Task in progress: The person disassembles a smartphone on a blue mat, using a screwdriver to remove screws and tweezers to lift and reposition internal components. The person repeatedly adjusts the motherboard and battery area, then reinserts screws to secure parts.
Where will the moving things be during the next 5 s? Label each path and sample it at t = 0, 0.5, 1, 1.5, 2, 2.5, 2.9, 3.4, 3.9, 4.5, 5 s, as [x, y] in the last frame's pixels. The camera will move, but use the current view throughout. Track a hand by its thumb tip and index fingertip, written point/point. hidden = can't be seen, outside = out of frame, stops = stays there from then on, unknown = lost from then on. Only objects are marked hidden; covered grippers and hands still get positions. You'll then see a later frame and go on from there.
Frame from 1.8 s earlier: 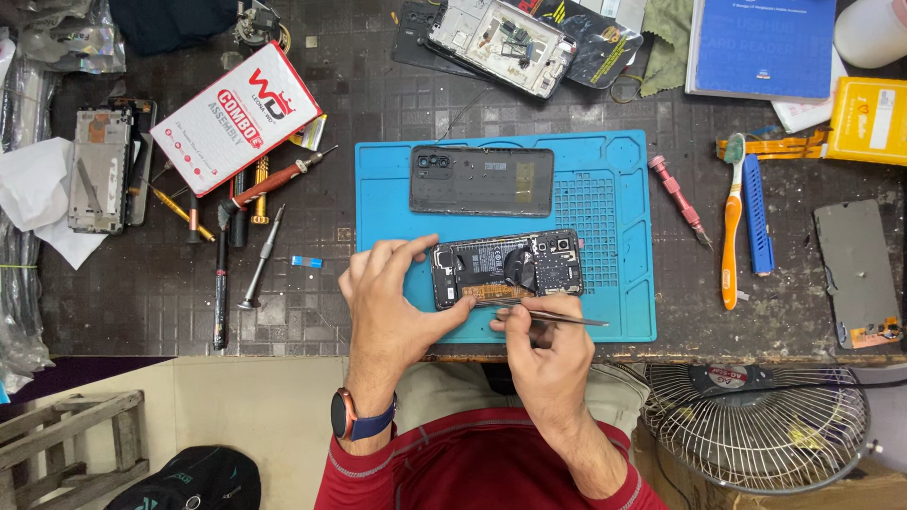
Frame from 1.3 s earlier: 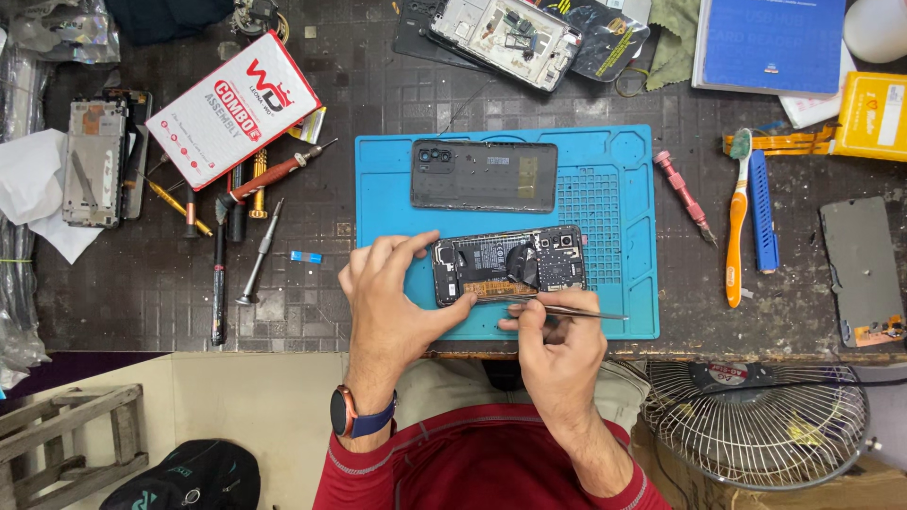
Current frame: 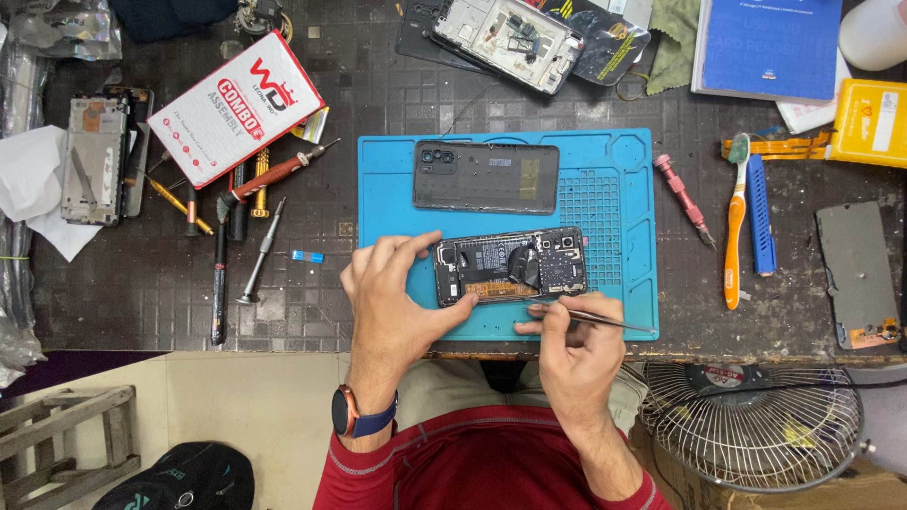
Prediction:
metal tweezers: [590, 317] [615, 327] stops
left hand: [470, 302]/[438, 238] [471, 303]/[439, 240] [492, 302]/[444, 228] [528, 295]/[473, 221] stops
right hand: [554, 307]/[566, 299] [573, 310]/[590, 303] stops

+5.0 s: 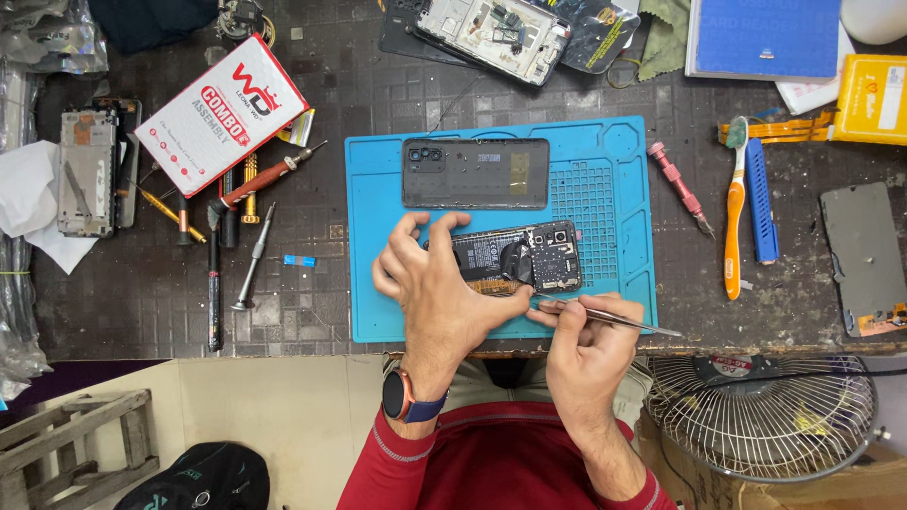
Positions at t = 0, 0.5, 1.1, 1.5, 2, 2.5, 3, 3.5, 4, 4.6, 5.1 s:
right hand: [569, 303]/[586, 295] [569, 303]/[586, 296] [573, 302]/[591, 294] [571, 302]/[589, 295] [570, 299]/[586, 293] [563, 302]/[581, 295] [556, 301]/[572, 290] [557, 302]/[573, 290] [558, 300]/[573, 292] [554, 301]/[569, 293] [550, 302]/[565, 294]

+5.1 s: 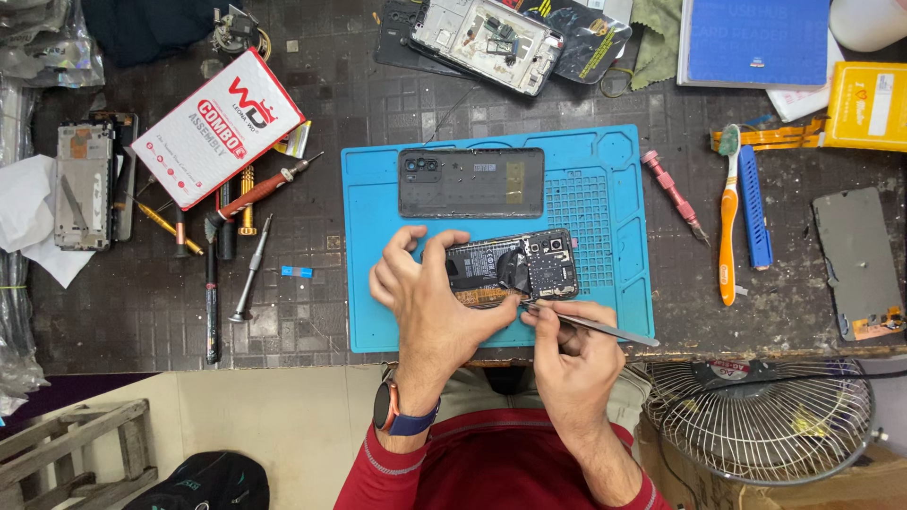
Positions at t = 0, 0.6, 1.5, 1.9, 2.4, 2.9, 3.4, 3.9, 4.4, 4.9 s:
metal tweezers: [591, 324] [597, 328] [606, 324] [598, 324] [599, 335] [636, 301] [622, 226] stops
pink screwdriver: [676, 197] [676, 197] [676, 197] [676, 197] [676, 197] [676, 197] [677, 183] [744, 118] [548, 174] [574, 169]
right hand: [544, 313]/[559, 304] [550, 315]/[568, 306] [554, 311]/[571, 303] [550, 310]/[567, 304] [554, 312]/[573, 304] [620, 296]/[612, 263] [672, 198]/[683, 181] [718, 144]/[729, 136] [544, 182]/[545, 169] [565, 177]/[566, 166]

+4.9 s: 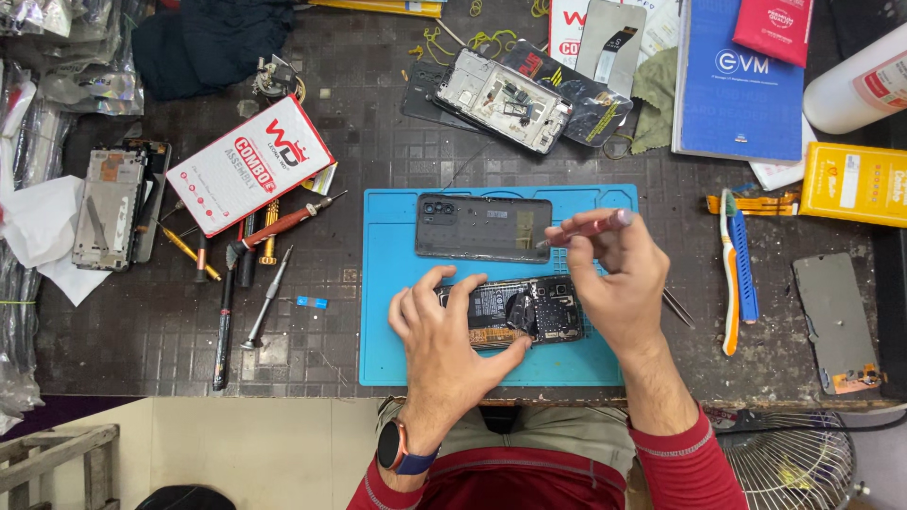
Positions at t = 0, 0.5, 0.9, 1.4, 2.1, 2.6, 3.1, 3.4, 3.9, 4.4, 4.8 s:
pink screwdriver: [585, 229] [552, 247] [557, 239] [563, 239] [635, 259] [635, 267] [638, 271] [641, 274] [592, 281] [576, 275] [576, 278]
left hand: [523, 343]/[476, 281] [523, 342]/[478, 280] [526, 342]/[479, 280] [525, 341]/[483, 278] [523, 341]/[482, 279] [523, 341]/[482, 279] [523, 340]/[482, 280] [523, 340]/[482, 280] [523, 340]/[482, 280] [523, 357]/[492, 280] [517, 355]/[497, 282]
right hand: [576, 235]/[577, 226] [546, 255]/[552, 241] [551, 247]/[556, 235] [557, 245]/[563, 235] [625, 258]/[670, 234] [614, 270]/[670, 239] [617, 273]/[670, 242] [615, 278]/[671, 248] [597, 293]/[598, 263] [589, 286]/[568, 263] [601, 295]/[564, 267]

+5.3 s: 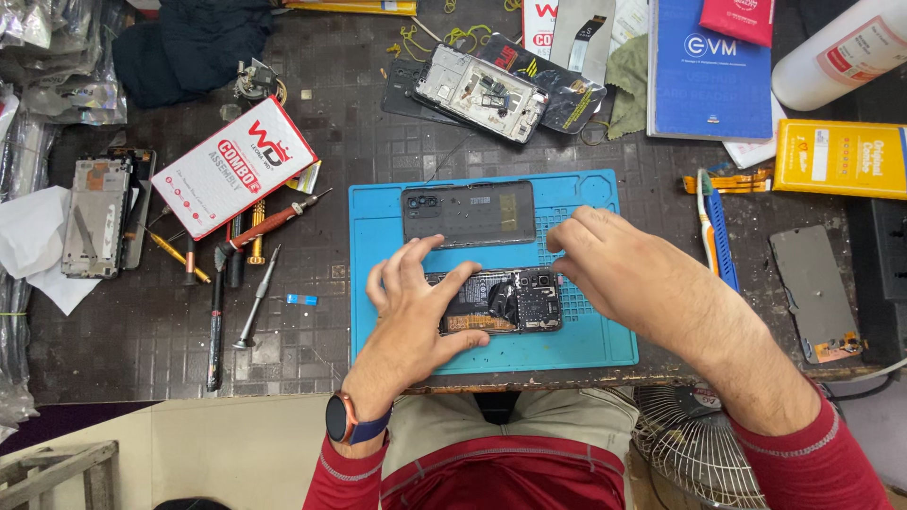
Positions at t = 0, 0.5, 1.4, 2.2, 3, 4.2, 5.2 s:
pink screwdriver: [555, 261] [556, 264] [558, 264] [559, 262] [548, 210] [584, 230] [618, 306]
right hand: [567, 273]/[564, 249] [577, 277]/[559, 258] [562, 266]/[603, 258] [561, 261]/[599, 243] [530, 220]/[557, 183] [565, 240]/[607, 203] [593, 314]/[640, 279]

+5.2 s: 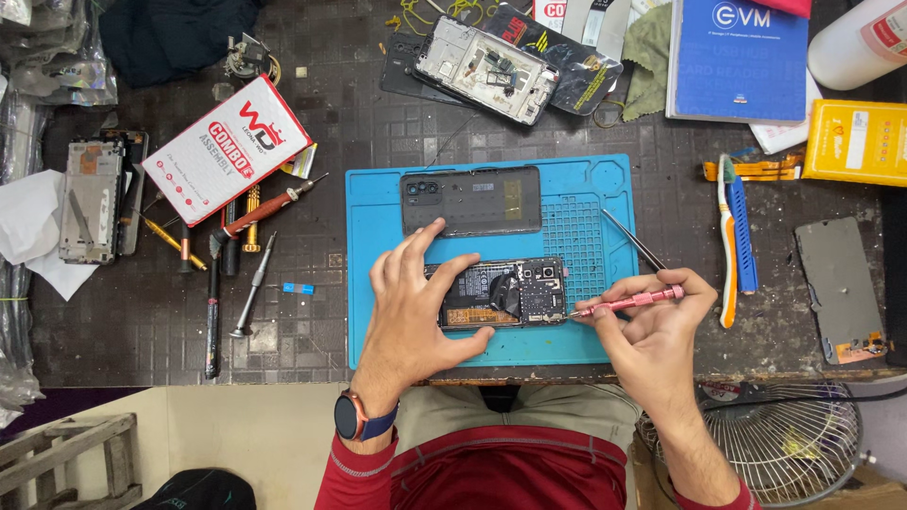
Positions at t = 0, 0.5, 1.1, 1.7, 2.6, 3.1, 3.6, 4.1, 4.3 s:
pink screwdriver: [628, 302] [629, 310] [568, 325] [573, 320] [580, 314] [575, 301] [522, 206] [492, 216] [505, 214]
right hand: [601, 309]/[653, 274] [600, 316]/[655, 288] [577, 348]/[576, 320] [583, 333]/[633, 327] [586, 328]/[623, 312] [569, 317]/[576, 276] [514, 212]/[529, 178] [485, 226]/[497, 193] [501, 222]/[517, 188]

